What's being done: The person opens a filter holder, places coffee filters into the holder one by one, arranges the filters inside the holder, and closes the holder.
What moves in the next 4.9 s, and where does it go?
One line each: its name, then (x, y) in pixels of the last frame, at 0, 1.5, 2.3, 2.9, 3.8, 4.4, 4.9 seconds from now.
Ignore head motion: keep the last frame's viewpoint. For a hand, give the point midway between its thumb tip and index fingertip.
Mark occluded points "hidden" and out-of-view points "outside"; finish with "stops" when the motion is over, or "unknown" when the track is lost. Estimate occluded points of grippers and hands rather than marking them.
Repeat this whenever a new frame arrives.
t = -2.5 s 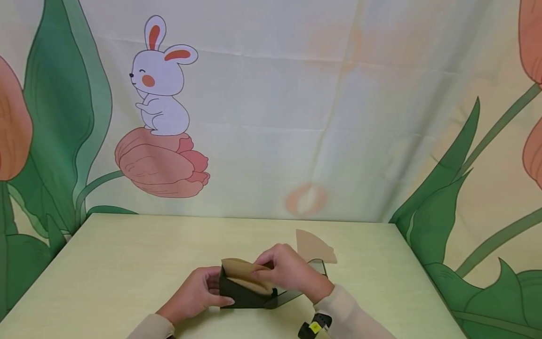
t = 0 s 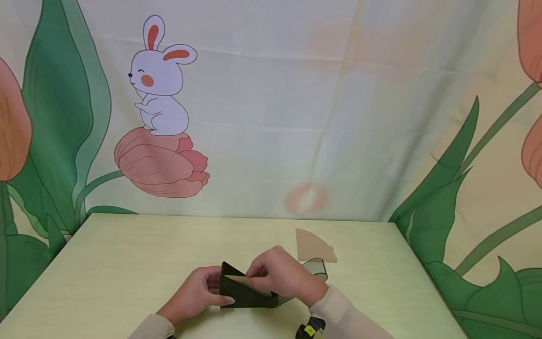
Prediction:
right hand: (243, 271) (297, 224) (301, 233) (302, 236) (305, 236) (310, 235) (304, 235)

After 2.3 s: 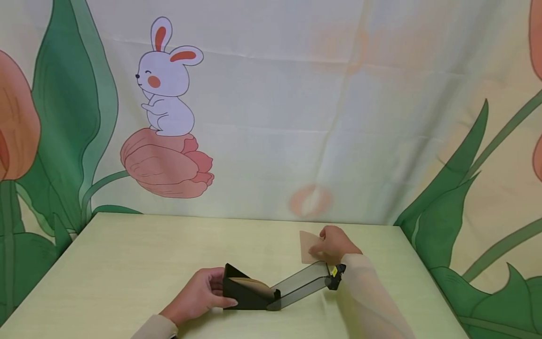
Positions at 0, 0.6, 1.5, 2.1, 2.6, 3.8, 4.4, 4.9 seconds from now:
brown paper coffee filter: (313, 248) (314, 247) (318, 247) (320, 246) (314, 243) (277, 254) (266, 260) (259, 265)
right hand: (305, 235) (306, 238) (309, 238) (314, 237) (308, 238) (276, 247) (266, 252) (259, 256)

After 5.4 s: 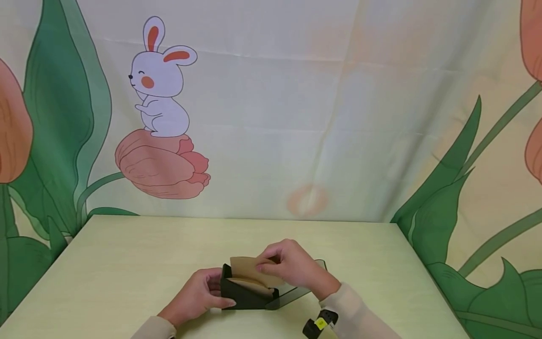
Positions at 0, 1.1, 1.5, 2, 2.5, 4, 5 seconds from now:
brown paper coffee filter: (252, 271) (248, 279) (249, 285) (246, 283) (244, 283) hidden hidden
right hand: (251, 259) (250, 267) (250, 271) (247, 276) (245, 273) (306, 260) (267, 252)

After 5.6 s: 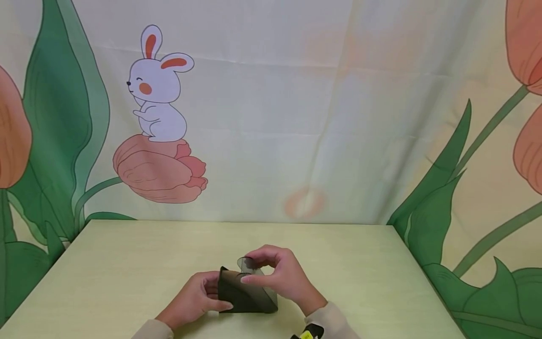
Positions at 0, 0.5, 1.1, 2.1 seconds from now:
right hand: (241, 257) (229, 259) (224, 263) (225, 264)

